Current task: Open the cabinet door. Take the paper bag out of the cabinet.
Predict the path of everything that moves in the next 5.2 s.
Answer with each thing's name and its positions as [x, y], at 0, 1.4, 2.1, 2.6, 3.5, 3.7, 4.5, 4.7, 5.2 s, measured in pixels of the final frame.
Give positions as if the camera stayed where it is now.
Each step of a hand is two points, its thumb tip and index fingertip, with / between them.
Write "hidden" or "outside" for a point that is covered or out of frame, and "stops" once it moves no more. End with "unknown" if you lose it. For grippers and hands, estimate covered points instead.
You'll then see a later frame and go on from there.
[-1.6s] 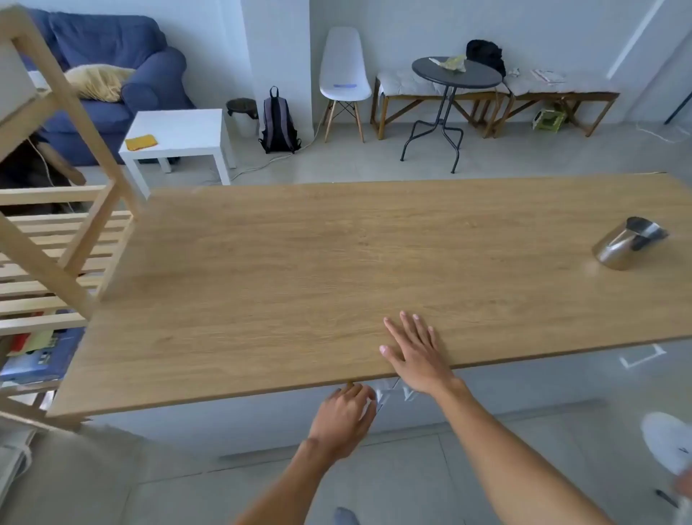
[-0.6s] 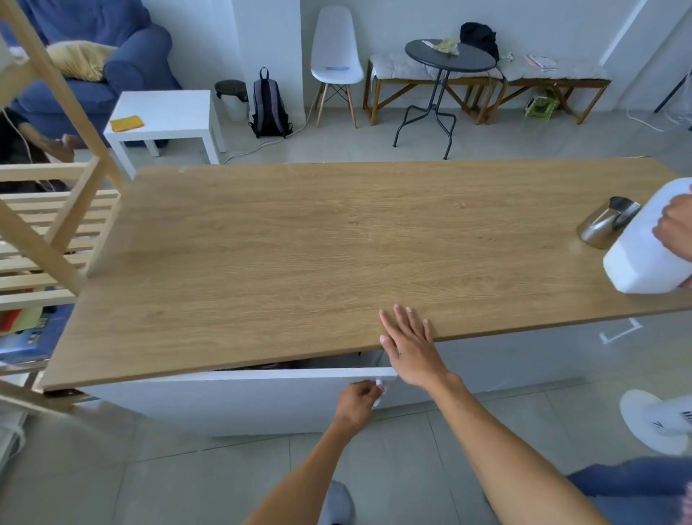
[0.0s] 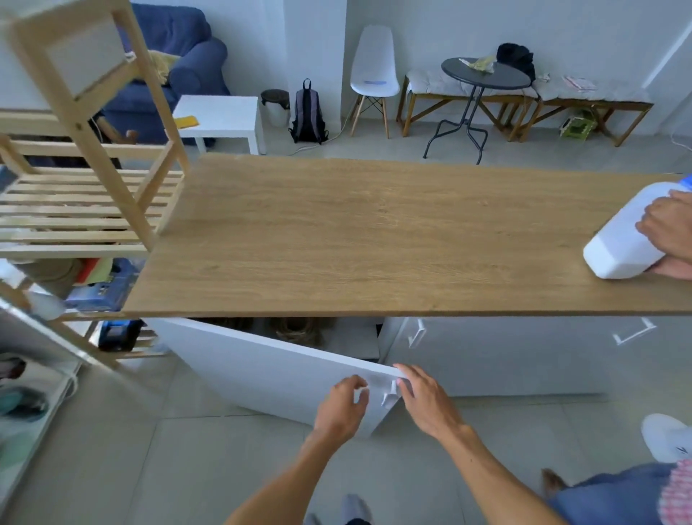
white cabinet door: [281, 379] [207, 462] [143, 493] [135, 460] [175, 377] stops
stack of wide brown paper bags: [297, 328] [297, 328] [297, 328] [297, 328] [297, 328] [297, 328] [292, 339] [290, 342] [285, 356]
wide clear plastic pack of paper bags: hidden [293, 334] [293, 334] [293, 334] [293, 334] [293, 334] [291, 349] [289, 355] [285, 367]
left hand: [366, 387]/[365, 387] [198, 442]/[186, 396] [128, 485]/[114, 435] [152, 449]/[122, 414] [262, 334]/[257, 336] [266, 327]/[265, 332] [269, 354]/[265, 355] [259, 352]/[260, 363] [269, 353]/[270, 363]
right hand: [399, 378]/[395, 364] outside outside/[165, 524] [299, 418]/[302, 394] [344, 326]/[350, 335] [335, 315]/[342, 323] [320, 353]/[325, 356] [330, 342]/[328, 356] [305, 351]/[309, 358]

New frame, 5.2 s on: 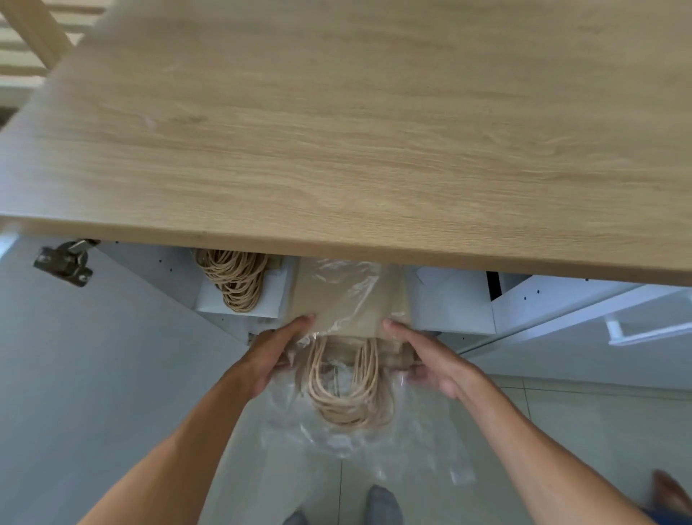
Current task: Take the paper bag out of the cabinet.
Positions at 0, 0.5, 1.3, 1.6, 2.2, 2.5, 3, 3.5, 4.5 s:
stack of wide brown paper bags: [348, 330] [333, 410] [1, 504] [53, 16] outside [244, 3] [234, 3] [220, 6] [220, 6]
stack of narrow brown paper bags: [236, 273] [236, 273] [236, 273] [236, 273] [236, 273] [236, 273] [236, 273] [236, 273] [235, 230]
wide clear plastic pack of paper bags: [351, 357] [338, 469] outside [95, 162] [234, 44] [249, 68] [243, 69] [258, 70] [258, 70]
left hand: [315, 318]/[314, 329] [287, 415]/[275, 422] unknown
right hand: [381, 321]/[382, 328] [390, 424]/[395, 413] unknown

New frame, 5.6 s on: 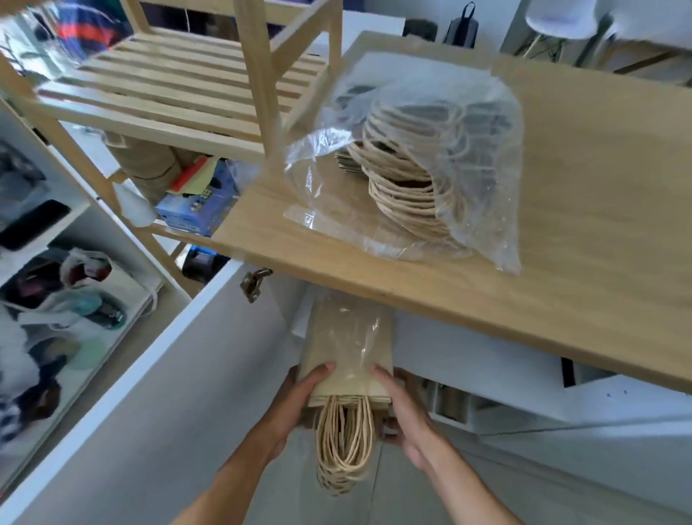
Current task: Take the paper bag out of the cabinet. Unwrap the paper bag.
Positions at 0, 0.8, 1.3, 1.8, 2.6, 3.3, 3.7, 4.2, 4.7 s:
stack of narrow brown paper bags: [348, 379] outside outside outside [684, 106] [664, 98] [660, 90] [655, 85] [640, 90]
narrow clear plastic pack of paper bags: [350, 352] [314, 454] outside outside [651, 91] [626, 86] [616, 81] [602, 82] [605, 79]
left hand: [334, 365]/[325, 363] outside/[251, 481] unknown
right hand: [368, 362]/[375, 366] outside/[408, 481] unknown

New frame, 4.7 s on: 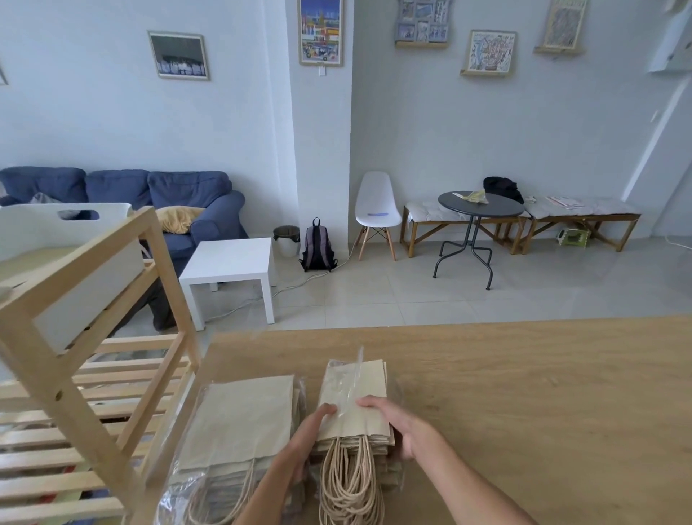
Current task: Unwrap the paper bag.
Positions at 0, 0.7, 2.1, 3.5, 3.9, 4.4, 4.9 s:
stack of narrow brown paper bags: [355, 422] [387, 419] [400, 434] outside outside outside outside
narrow clear plastic pack of paper bags: [346, 398] [358, 391] [352, 394] hidden [417, 439] stops
left hand: [338, 411]/[344, 430] [354, 376]/[362, 399] [349, 427]/[364, 363] outside/[367, 504] outside outside/[352, 519] outside/[339, 504]
right hand: [350, 409]/[361, 432] [393, 420]/[385, 434] [406, 430]/[394, 438] outside/[420, 507] outside outside/[446, 498] outside/[453, 496]

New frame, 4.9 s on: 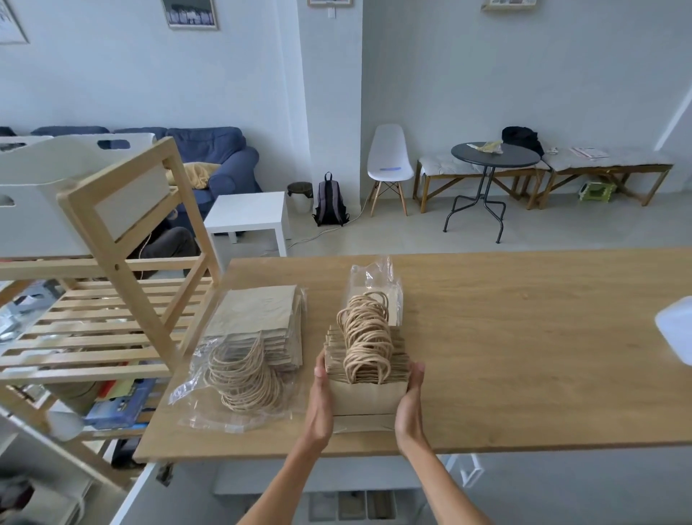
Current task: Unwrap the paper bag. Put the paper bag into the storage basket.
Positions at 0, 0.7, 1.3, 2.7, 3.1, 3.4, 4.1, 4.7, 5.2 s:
stack of narrow brown paper bags: [367, 370] [363, 375] [365, 357] [52, 75] outside [16, 142] [48, 173] [61, 176] [50, 176]
left hand: [324, 367]/[321, 344] [323, 376]/[328, 355] [365, 365]/[338, 354] outside/[34, 80] outside outside outside outside outside
right hand: [421, 365]/[409, 346] [418, 361]/[398, 348] [418, 352]/[384, 353] [49, 101]/[62, 49] [13, 109]/[6, 41] [29, 159]/[6, 107] [94, 200]/[29, 147] [64, 141]/[76, 169] [53, 145]/[64, 174]

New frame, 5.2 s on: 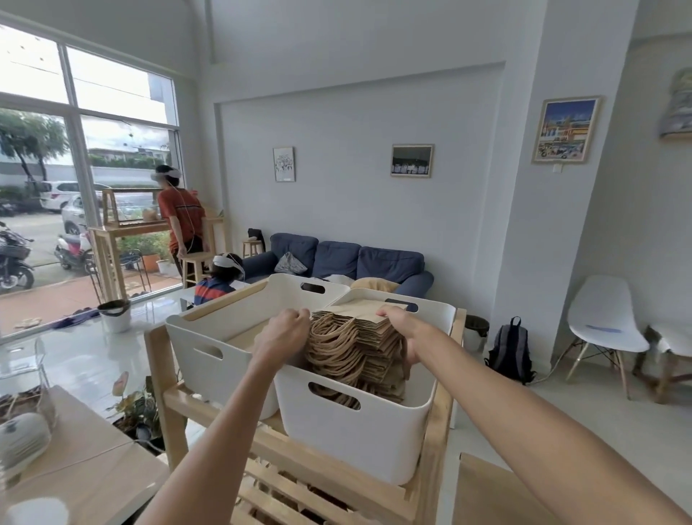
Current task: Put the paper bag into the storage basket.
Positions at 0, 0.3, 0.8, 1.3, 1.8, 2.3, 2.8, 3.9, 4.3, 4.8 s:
left hand: [305, 308]/[305, 329] [314, 297]/[309, 310] [582, 403]/[564, 388] outside outside outside outside outside outside outside
right hand: [376, 315]/[370, 343] [404, 317]/[403, 290] [622, 444]/[604, 423] outside outside outside outside outside outside outside

